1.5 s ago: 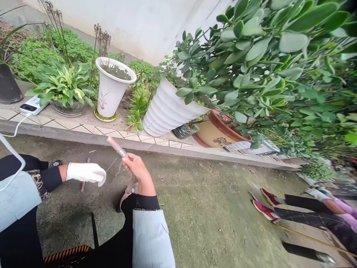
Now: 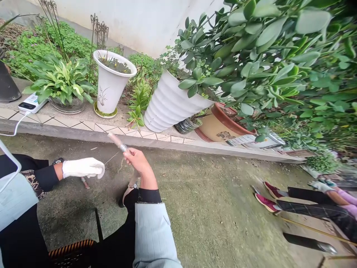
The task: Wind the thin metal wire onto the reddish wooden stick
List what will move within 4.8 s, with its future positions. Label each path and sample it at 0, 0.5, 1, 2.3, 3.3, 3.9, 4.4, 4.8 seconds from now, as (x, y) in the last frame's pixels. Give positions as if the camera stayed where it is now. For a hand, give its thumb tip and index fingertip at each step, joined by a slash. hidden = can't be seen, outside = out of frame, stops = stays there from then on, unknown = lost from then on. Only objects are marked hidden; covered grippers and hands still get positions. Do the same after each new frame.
pale forked wooden stick with wire coil: (124, 148) (103, 184) (121, 154) (113, 166) (117, 166) (109, 181) (125, 157) (110, 176)
thin metal wire: (112, 157) (101, 176) (112, 162) hidden hidden (106, 173) (115, 163) (107, 167)
left hand: (104, 173)/(99, 178) (103, 170)/(97, 173) (105, 175)/(98, 179) (106, 164)/(102, 166) (107, 163)/(103, 167) (104, 169)/(99, 173) (106, 177)/(102, 182) (107, 163)/(103, 166)
right hand: (122, 154)/(123, 156) (109, 189)/(108, 188) (122, 160)/(123, 159) (116, 175)/(113, 171) (118, 172)/(116, 171) (115, 186)/(116, 185) (125, 163)/(126, 163) (114, 182)/(112, 178)

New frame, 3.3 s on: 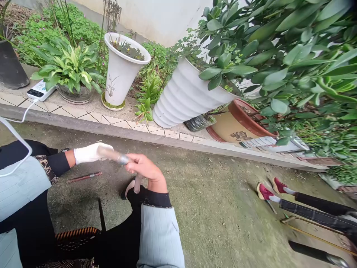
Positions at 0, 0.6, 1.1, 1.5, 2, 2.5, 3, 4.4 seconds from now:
pale forked wooden stick with wire coil: (123, 159) (114, 174) (131, 150) (116, 169) (122, 163) (139, 145) (112, 181) (115, 165)
thin metal wire: hidden (111, 166) (121, 156) (113, 160) (119, 157) (126, 153) (109, 169) hidden
left hand: (113, 156)/(109, 160) (110, 162)/(104, 165) (112, 170)/(108, 174) (113, 155)/(108, 158) (111, 163)/(106, 166) (114, 169)/(110, 173) (109, 164)/(103, 167) (107, 162)/(103, 166)
right hand: (125, 166)/(122, 165) (120, 179)/(121, 178) (131, 157)/(132, 157) (120, 176)/(117, 171) (124, 170)/(126, 170) (137, 148)/(138, 153) (119, 185)/(118, 183) (116, 178)/(115, 176)

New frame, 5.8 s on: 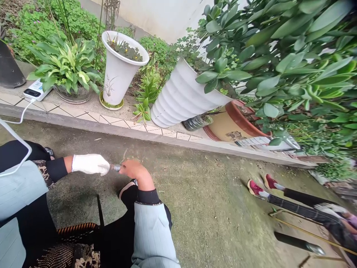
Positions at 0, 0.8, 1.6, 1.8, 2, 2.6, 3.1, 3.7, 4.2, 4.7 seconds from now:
pale forked wooden stick with wire coil: (117, 167) (119, 158) (117, 167) (114, 171) (125, 149) (108, 179) (128, 145) (127, 148) (126, 157) (108, 178)
thin metal wire: hidden hidden hidden (112, 164) (116, 154) (108, 171) (118, 156) (118, 157) (112, 165) (105, 173)
left hand: (106, 172)/(101, 175) (109, 169)/(103, 172) (109, 168)/(104, 173) (109, 161)/(104, 164) (112, 163)/(107, 169) (108, 170)/(103, 171) (112, 171)/(108, 176) (111, 171)/(106, 175) (110, 162)/(106, 166) (103, 172)/(97, 174)
right hand: (120, 171)/(122, 171) (121, 165)/(122, 165) (121, 171)/(122, 171) (119, 178)/(116, 175) (126, 157)/(124, 156) (115, 183)/(112, 181) (128, 152)/(127, 152) (128, 155)/(126, 154) (127, 165)/(124, 162) (115, 182)/(113, 181)

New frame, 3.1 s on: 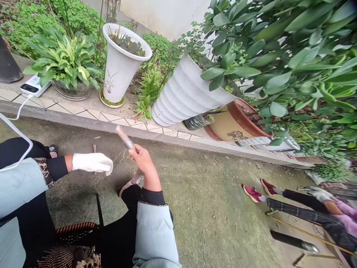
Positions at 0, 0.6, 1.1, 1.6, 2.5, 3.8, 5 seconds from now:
pale forked wooden stick with wire coil: (129, 144) (128, 147) (127, 156) (108, 178) (107, 168) (112, 159) (113, 166)
thin metal wire: (119, 155) (118, 156) (112, 164) (105, 172) hidden (104, 167) hidden
left hand: (112, 170)/(108, 175) (111, 170)/(106, 174) (110, 161)/(106, 165) (103, 171)/(97, 173) (99, 163)/(96, 166) (96, 177)/(91, 181) (98, 172)/(95, 176)
right hand: (129, 151)/(128, 151) (128, 154)/(127, 153) (128, 164)/(125, 162) (115, 181)/(113, 180) (110, 178)/(107, 173) (112, 167)/(114, 166) (111, 176)/(110, 172)

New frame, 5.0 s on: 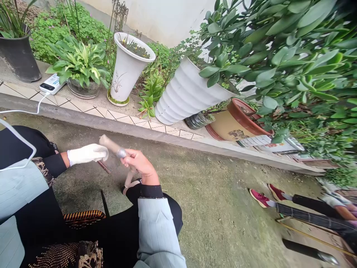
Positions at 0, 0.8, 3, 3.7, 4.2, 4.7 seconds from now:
pale forked wooden stick with wire coil: (122, 153) (127, 142) (112, 168) (124, 146) (120, 152) (111, 174)
thin metal wire: hidden (117, 150) (110, 161) (115, 151) (112, 159) (109, 166)
right hand: (121, 161)/(118, 160) (124, 149)/(123, 150) (117, 174)/(113, 171) (123, 152)/(120, 152) (121, 159)/(117, 153) (117, 180)/(113, 177)

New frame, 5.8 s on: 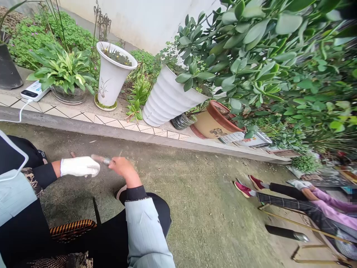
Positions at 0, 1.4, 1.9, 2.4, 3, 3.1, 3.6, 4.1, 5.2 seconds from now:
pale forked wooden stick with wire coil: (107, 162) (108, 157) (117, 149) (100, 177) (101, 181) (103, 175) (103, 180) (110, 155) (115, 147)
thin metal wire: hidden (103, 163) (106, 157) (99, 171) (99, 172) (101, 168) (100, 173) (104, 162) (105, 156)
right hand: (109, 167)/(112, 167) (110, 163)/(111, 163) (116, 154)/(115, 157) (107, 184)/(104, 180) (107, 186)/(105, 183) (108, 180)/(105, 176) (109, 183)/(109, 181) (111, 161)/(113, 161) (113, 155)/(112, 154)

